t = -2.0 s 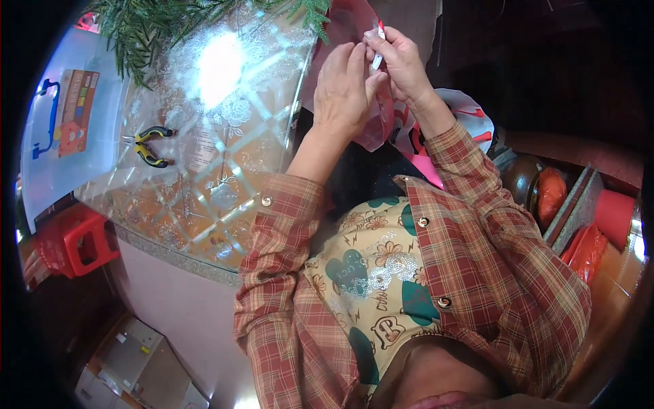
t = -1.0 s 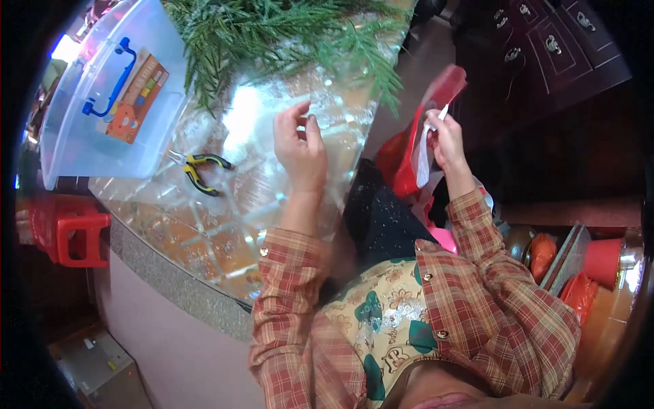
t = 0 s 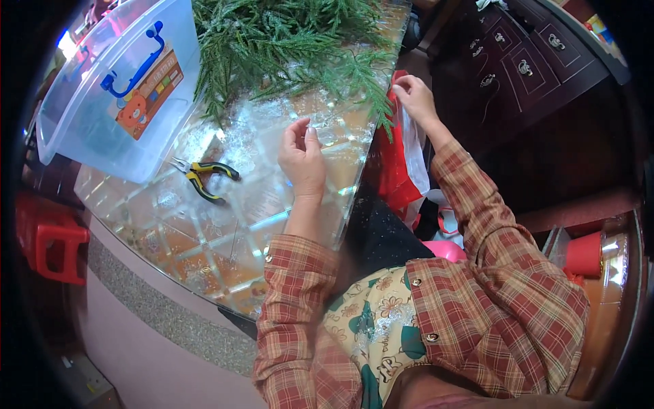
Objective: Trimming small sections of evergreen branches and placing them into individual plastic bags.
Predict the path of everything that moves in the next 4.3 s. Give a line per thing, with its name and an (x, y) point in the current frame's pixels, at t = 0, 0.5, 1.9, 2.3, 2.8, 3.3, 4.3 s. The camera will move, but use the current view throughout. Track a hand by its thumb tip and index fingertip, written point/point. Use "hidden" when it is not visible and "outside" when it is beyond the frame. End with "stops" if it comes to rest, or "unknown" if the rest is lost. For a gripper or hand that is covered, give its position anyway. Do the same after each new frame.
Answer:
red printed plastic bag: (402, 148) (403, 162) (434, 179) stops
bunch of evergreen sprigs: (353, 77) (353, 77) (339, 136) (316, 141) (323, 149) (309, 127) (329, 158)
left hand: (312, 130)/(310, 122) (314, 130)/(312, 121) (340, 135)/(324, 122) (312, 122)/(308, 116) (334, 132)/(332, 117) (344, 137)/(344, 109) (341, 139)/(331, 113)
right hand: (397, 86)/(400, 82) (382, 66)/(384, 65) (318, 50)/(302, 49) (553, 49)/(550, 43) (514, 56)/(507, 50) unknown

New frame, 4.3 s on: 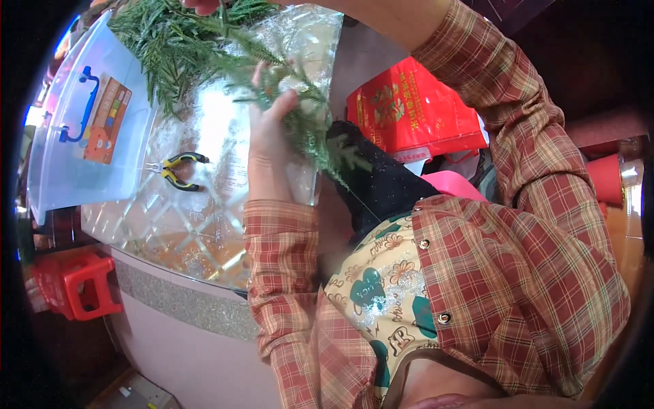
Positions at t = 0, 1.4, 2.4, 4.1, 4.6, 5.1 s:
red printed plastic bag: (414, 115) (414, 115) (418, 107) (422, 114) (422, 114) (419, 102)
bunch of evergreen sprigs: (296, 112) (276, 139) (255, 166) (228, 164) stops
left hand: (288, 90)/(275, 69) (247, 94)/(255, 88) (242, 104)/(249, 92) (227, 101)/(226, 92) (231, 103)/(229, 94) (246, 87)/(248, 78)
right hand: outside outside (439, 103)/(436, 99) (446, 169)/(442, 158) (425, 169)/(421, 158) (424, 155)/(419, 139)

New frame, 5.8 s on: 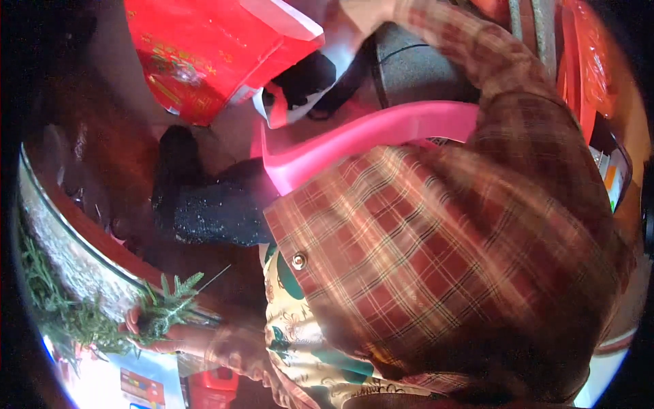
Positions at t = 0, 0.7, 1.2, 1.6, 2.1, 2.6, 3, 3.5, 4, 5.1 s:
left hand: (124, 312)/(116, 299) (133, 340)/(124, 327) stops
right hand: (349, 50)/(339, 35) (301, 38)/(283, 47) (293, 26)/(274, 39) (289, 18)/(270, 34) outside/(268, 9) outside outside (294, 15)/(255, 9) outside (267, 22)/(250, 37)

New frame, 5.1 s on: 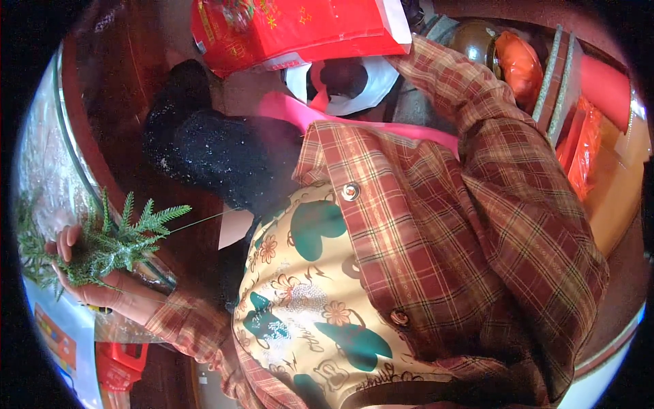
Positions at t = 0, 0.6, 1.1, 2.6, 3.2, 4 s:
white tote bag with red handles: (340, 85) (340, 85) (344, 87) (449, 99) (441, 82) (418, 73)
bunch of evergreen sprigs: (114, 243) (116, 243) (115, 234) (107, 181) (109, 189) (115, 222)
left hand: (56, 268)/(54, 251) (57, 268)/(54, 252) (57, 253)/(55, 232) (52, 210)/(50, 187) (54, 215)/(53, 195) (58, 250)/(52, 227)
right hand: (350, 11)/(325, 14) (362, 16)/(329, 21) (333, 64)/(340, 71) (547, 112)/(545, 111) (506, 83)/(505, 83) (416, 55)/(417, 43)

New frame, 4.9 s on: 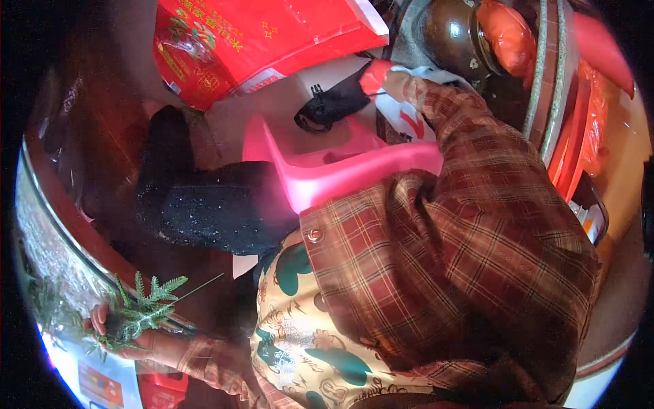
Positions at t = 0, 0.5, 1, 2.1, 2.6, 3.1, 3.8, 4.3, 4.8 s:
red printed plastic bag: (261, 43) (261, 43) (261, 43) (181, 4) outside stops
white tote bag with red handles: (414, 102) (415, 119) (415, 119) (415, 119) (415, 119) hidden hidden hidden hidden
bunch of evergreen sprigs: (138, 312) (142, 278) (136, 277) (136, 294) (132, 305) (118, 312) (113, 276) (119, 300) (120, 287)
single evergreen sprig: hidden hidden hidden (216, 63) (216, 63) (227, 47) (76, 48) (75, 306) (74, 295)
left hand: (103, 346)/(89, 326) (99, 312)/(88, 295) (96, 301)/(86, 284) (95, 313)/(87, 297) (97, 323)/(90, 308) (98, 326)/(88, 306) (87, 285)/(86, 269) (102, 315)/(98, 306) (103, 305)/(97, 295)
right hand: (393, 86)/(390, 82) (399, 79)/(391, 68) (326, 51)/(331, 43) (246, 14)/outside (279, 46)/(286, 36) (270, 57)/(266, 53) outside (70, 307)/(59, 307) unknown

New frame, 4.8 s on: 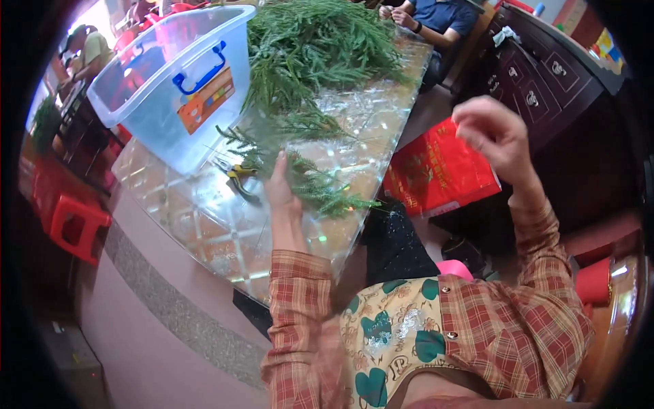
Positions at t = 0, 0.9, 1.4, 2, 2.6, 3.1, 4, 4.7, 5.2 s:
bunch of evergreen sprigs: (301, 179) (310, 184) (325, 182) (315, 177) (306, 185) (307, 190) (297, 181) (295, 178) (321, 197)
left hand: (280, 151)/(283, 147) (277, 153)/(285, 148) (291, 151)/(294, 143) (284, 148)/(287, 144) (286, 165)/(288, 158) (284, 165)/(286, 160) (284, 164)/(282, 160) (261, 165)/(272, 149) (263, 167)/(274, 152)
right hand: (466, 131)/(460, 119) (473, 150)/(464, 138) (326, 189)/(315, 183) (321, 161)/(311, 155) (360, 109)/(353, 103) (367, 113)/(362, 108) (334, 171)/(333, 163) (336, 187)/(332, 176) (355, 122)/(352, 112)

